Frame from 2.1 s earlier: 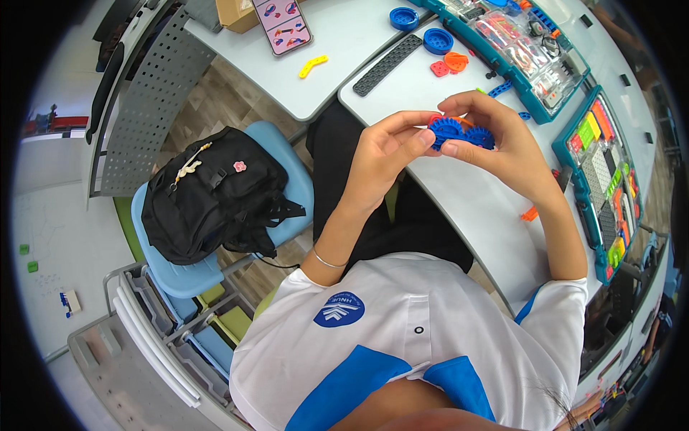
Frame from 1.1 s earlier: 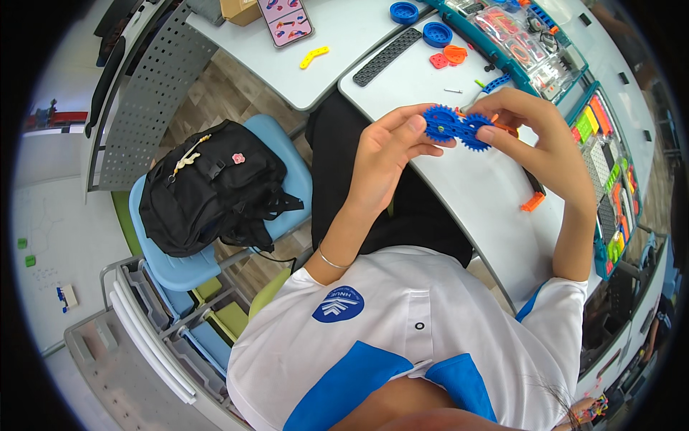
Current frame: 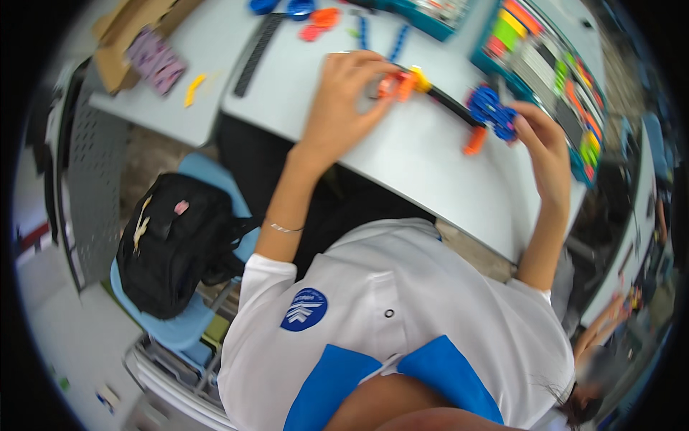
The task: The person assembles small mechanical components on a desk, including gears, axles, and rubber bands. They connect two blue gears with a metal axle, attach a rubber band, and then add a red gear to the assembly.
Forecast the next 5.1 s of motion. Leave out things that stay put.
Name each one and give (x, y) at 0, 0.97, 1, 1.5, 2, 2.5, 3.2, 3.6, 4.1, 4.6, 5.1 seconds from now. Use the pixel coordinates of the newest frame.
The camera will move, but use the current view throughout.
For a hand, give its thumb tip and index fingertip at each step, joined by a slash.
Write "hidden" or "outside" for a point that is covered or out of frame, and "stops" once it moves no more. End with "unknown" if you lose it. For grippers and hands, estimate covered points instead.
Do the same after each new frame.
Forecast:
blue gear assembly with red plate: (492, 112) (500, 112) (499, 112) (481, 111) (489, 127) (483, 134) (487, 118) (483, 117) (469, 112) (456, 110) (452, 122)
black beam frame with orange and yellow parts: (439, 99) (461, 124) (461, 125) (445, 120) hidden hidden hidden hidden hidden (432, 125) (432, 125)
orange rubber band: hidden (516, 141) (515, 142) (494, 133) (499, 142) (503, 151) (503, 143) (501, 131) (498, 115) (465, 118) (475, 118)
left hand: (385, 98)/(393, 71) (416, 105)/(412, 97) (416, 106)/(412, 98) (406, 103)/(415, 88) (473, 150)/(484, 117) (463, 155)/(474, 126) (478, 146)/(468, 109) (473, 133)/(460, 106) (453, 114)/(442, 97) (432, 95)/(426, 93) (434, 102)/(427, 99)
right hand: (517, 119)/(504, 109) (521, 110)/(504, 102) (521, 111)/(504, 103) (500, 106)/(485, 102) (513, 117)/(501, 109) (505, 120)/(491, 114) (523, 126)/(495, 113) (494, 137)/(492, 107) (534, 135)/(518, 99) (492, 136)/(493, 104) (506, 124)/(508, 112)

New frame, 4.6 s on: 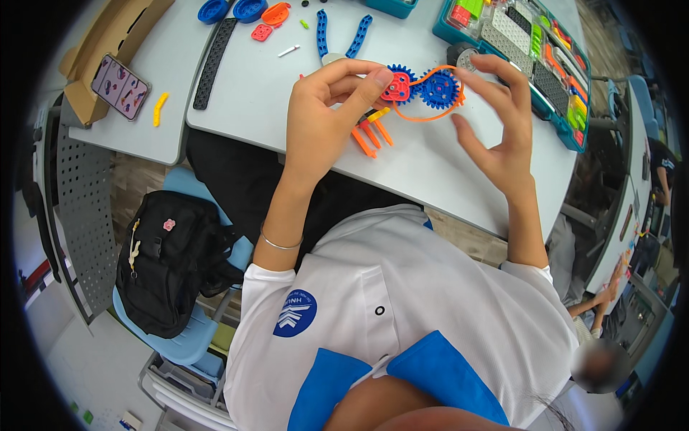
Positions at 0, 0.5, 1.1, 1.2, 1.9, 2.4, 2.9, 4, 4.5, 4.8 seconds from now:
blue gear assembly with red plate: (419, 87) (417, 100) (424, 93) (420, 90) (432, 104) (435, 105) (436, 107) (434, 112) (429, 106) (437, 100)
orange rubber band: (430, 95) (443, 93) (446, 86) (443, 84) (445, 95) (459, 101) (461, 104) (466, 98) (454, 106) (455, 128)
left hand: (387, 76)/(384, 74) (392, 83)/(387, 80) (389, 74)/(395, 82) (379, 68)/(387, 81) (400, 84)/(410, 83) (407, 111)/(410, 89) (413, 124)/(432, 89) (416, 134)/(436, 96) (408, 123)/(415, 93) (422, 123)/(425, 97)
right hand: (465, 110)/(458, 75) (478, 95)/(479, 82) (482, 89)/(472, 79) (480, 96)/(473, 84) (479, 93)/(487, 97) (490, 96)/(500, 92) (500, 100)/(477, 87) (457, 112)/(452, 90) (474, 100)/(472, 87) (463, 110)/(458, 85)

